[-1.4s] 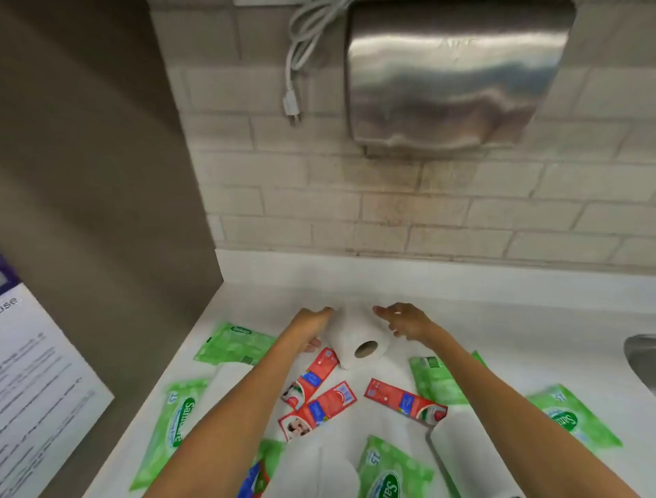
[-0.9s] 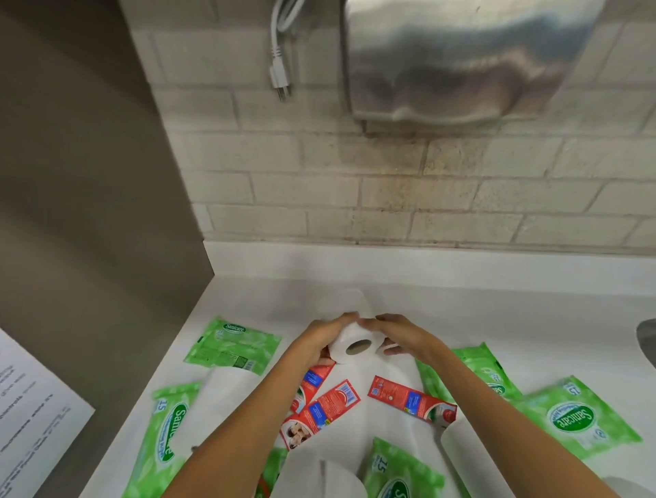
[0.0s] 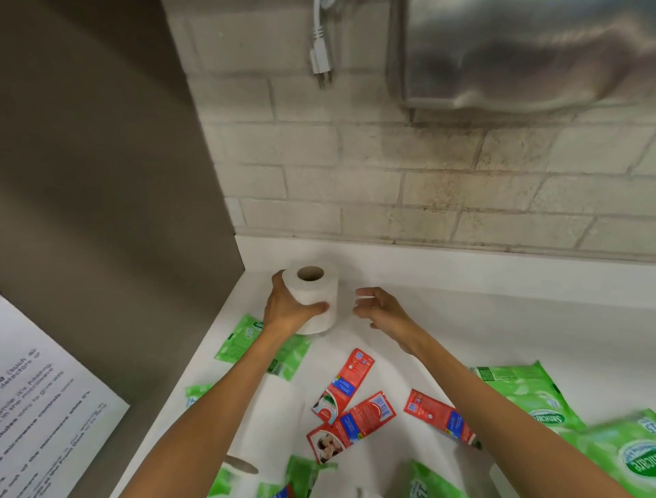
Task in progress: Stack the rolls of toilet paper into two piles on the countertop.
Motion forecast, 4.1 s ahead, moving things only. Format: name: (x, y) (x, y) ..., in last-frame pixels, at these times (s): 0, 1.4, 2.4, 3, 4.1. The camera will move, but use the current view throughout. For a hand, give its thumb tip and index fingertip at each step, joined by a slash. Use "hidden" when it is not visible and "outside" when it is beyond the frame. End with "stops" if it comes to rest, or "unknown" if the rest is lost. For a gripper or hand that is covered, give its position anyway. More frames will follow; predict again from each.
white toilet paper roll: (312, 298) (294, 273) stops
white toilet paper roll: (266, 426) (266, 426) (254, 466) (300, 406) (348, 294)
left hand: (329, 304)/(288, 272) (311, 292)/(259, 275) (294, 426)/(238, 371) (309, 380)/(299, 340) (291, 304)/(282, 289)
right hand: (351, 309)/(353, 292) (357, 307)/(361, 296) (333, 385)/(335, 378) (332, 361)/(328, 362) (332, 300)/(366, 269)

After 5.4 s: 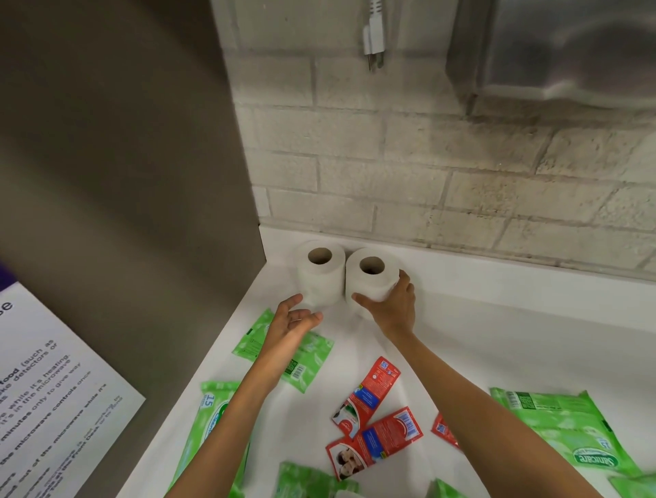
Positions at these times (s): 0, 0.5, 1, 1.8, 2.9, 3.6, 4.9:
white toilet paper roll: outside outside outside outside (368, 354) (314, 231) (318, 233)
left hand: (318, 314)/(306, 294) (324, 316)/(311, 300) (369, 362)/(346, 338) outside/(351, 470) (378, 373)/(350, 334) (339, 245)/(284, 217) (338, 253)/(293, 225)
right hand: (352, 295)/(395, 271) (355, 301)/(410, 272) (394, 350)/(401, 347) (435, 461)/(439, 456) (385, 348)/(388, 334) (401, 251)/(397, 249) (415, 285)/(415, 285)

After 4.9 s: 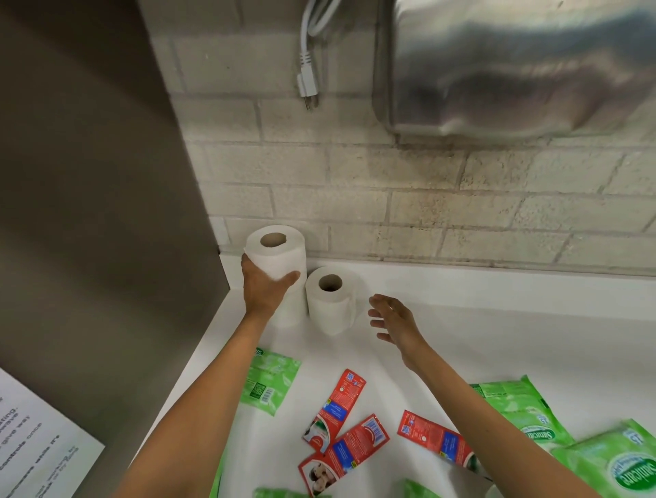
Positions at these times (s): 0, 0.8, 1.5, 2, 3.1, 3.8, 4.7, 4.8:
white toilet paper roll: outside outside outside outside (341, 318) (265, 207) (269, 212) (269, 212)
left hand: (298, 274)/(253, 251) (363, 351)/(367, 357) (474, 483)/(458, 481) (472, 485)/(449, 459) (363, 343)/(319, 308) (288, 220)/(242, 198) (293, 240)/(225, 211) (286, 236)/(223, 213)
right hand: (370, 297)/(372, 296) (445, 370)/(448, 357) outside/(536, 474) (493, 450)/(504, 429) (354, 333)/(368, 302) (349, 324)/(351, 317) (365, 334)/(367, 328) (371, 340)/(371, 333)

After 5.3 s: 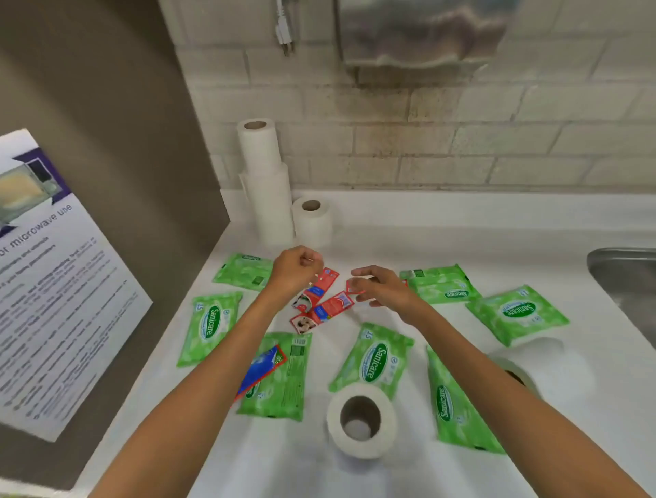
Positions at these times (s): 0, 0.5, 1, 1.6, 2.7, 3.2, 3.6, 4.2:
white toilet paper roll: (361, 424) (361, 424) (356, 428) (361, 366) (310, 218) (311, 203) (316, 182) (310, 187)
left hand: (316, 266)/(320, 262) (339, 330)/(337, 334) (310, 355)/(324, 371) (368, 382)/(330, 325) (318, 216)/(302, 204) (305, 196)/(297, 190) (283, 194)/(281, 186) (279, 218)/(276, 207)
right hand: (349, 282)/(350, 276) (348, 368)/(349, 341) (355, 466)/(347, 381) (353, 366)/(359, 326) (326, 220)/(325, 213) (312, 208)/(313, 199) (307, 191)/(328, 173) (302, 199)/(324, 178)

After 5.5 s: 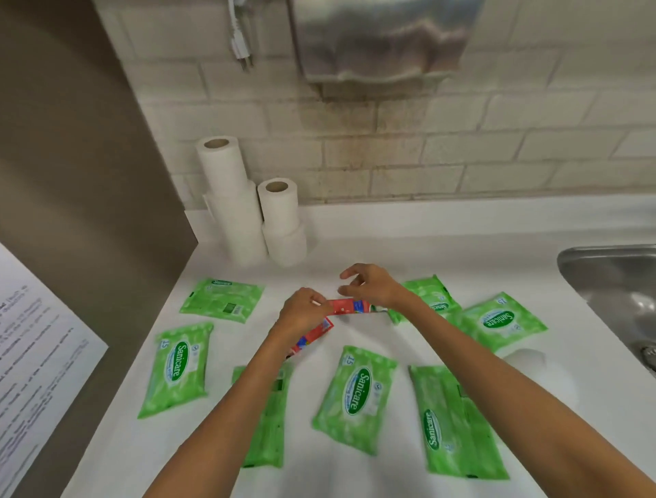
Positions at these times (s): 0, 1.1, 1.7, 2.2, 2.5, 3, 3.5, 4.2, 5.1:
white toilet paper roll: (541, 378) (515, 396) (497, 336) (384, 305) (339, 282) (302, 228) (288, 156) (275, 163) (274, 164)
left hand: (329, 304)/(328, 304) (431, 380)/(427, 377) (439, 362)/(425, 340) (404, 330)/(359, 290) (353, 301)/(321, 277) (306, 251)/(280, 227) (272, 244)/(257, 229) (266, 248)/(252, 235) (271, 253)/(258, 239)
right hand: (339, 291)/(342, 281) (540, 432)/(488, 358) (493, 353)/(485, 310) (380, 301)/(377, 282) (340, 287)/(339, 265) (297, 240)/(300, 217) (272, 173)/(300, 146) (260, 180)/(289, 155) (264, 191)/(290, 158)

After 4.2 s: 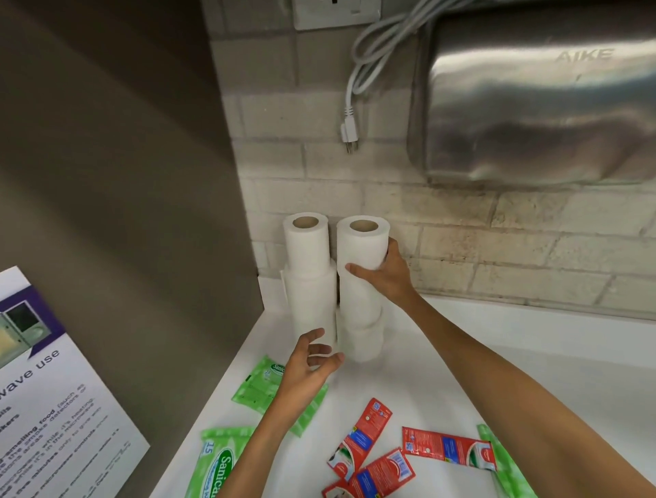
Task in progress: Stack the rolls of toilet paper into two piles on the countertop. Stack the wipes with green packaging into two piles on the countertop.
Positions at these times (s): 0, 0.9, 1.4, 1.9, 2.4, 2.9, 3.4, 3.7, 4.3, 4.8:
green Sanicare wipes pack: outside outside outside outside outside outside outside (494, 429) (469, 369) (464, 371)
left hand: (341, 351)/(326, 328) (347, 357)/(332, 333) (357, 364)/(342, 344) (379, 449)/(371, 430) outside outside outside (512, 425)/(493, 423) (467, 374)/(463, 371) (472, 382)/(449, 359)
right hand: (344, 264)/(378, 237) (347, 277)/(379, 240) (388, 303)/(408, 288) (413, 427)/(413, 413) (447, 476)/(447, 462) (482, 493)/(476, 475) (545, 481)/(533, 463) (533, 451)/(522, 451) (533, 378)/(527, 372) (508, 392)/(506, 373)

